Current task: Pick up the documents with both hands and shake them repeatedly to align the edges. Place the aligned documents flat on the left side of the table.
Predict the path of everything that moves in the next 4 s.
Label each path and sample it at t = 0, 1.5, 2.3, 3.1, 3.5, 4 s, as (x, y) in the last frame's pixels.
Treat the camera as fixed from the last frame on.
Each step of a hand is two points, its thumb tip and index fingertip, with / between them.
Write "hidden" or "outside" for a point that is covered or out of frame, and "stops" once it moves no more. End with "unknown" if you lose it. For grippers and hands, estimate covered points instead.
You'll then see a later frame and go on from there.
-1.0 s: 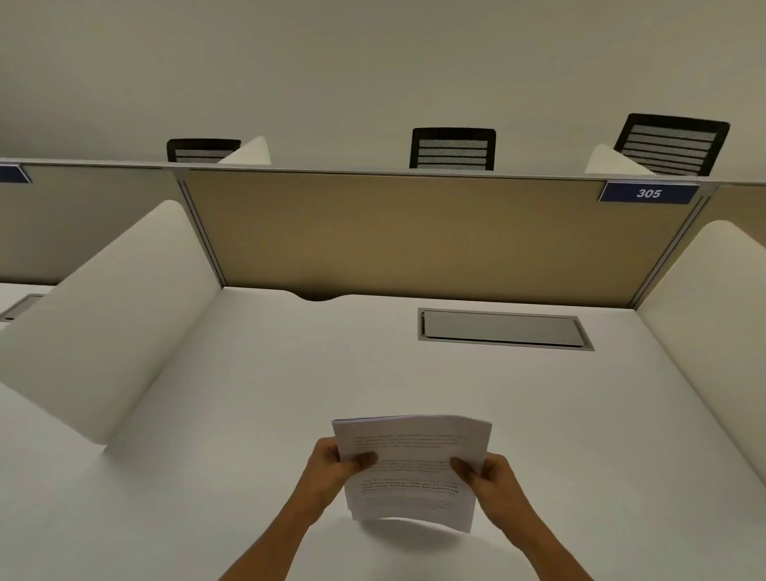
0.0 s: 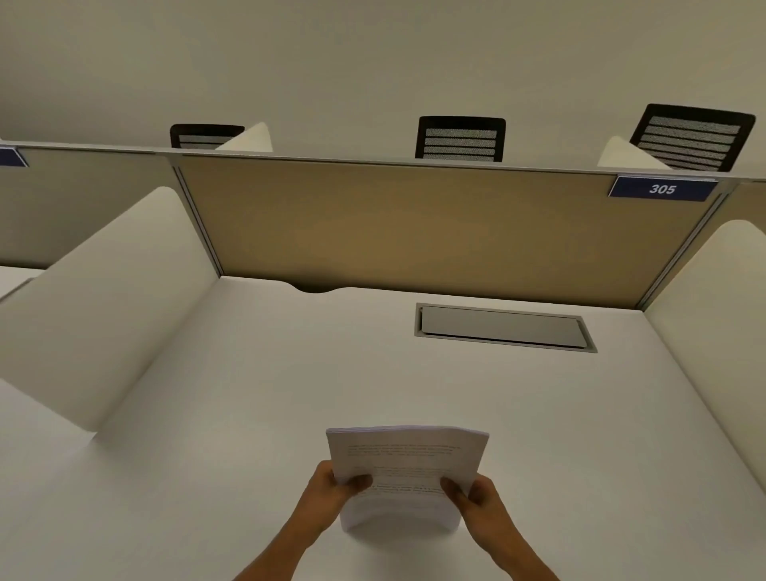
stack of printed white documents: (405, 478) (254, 393) (211, 324) (230, 322) stops
left hand: (372, 476)/(373, 452) (210, 390)/(211, 399) (181, 326)/(170, 325) (195, 322)/(196, 331) (191, 321)/(191, 324) (190, 320)/(186, 320)
right hand: (442, 474)/(432, 464) (297, 409)/(297, 412) (238, 329)/(239, 325) (255, 325)/(258, 327) stops

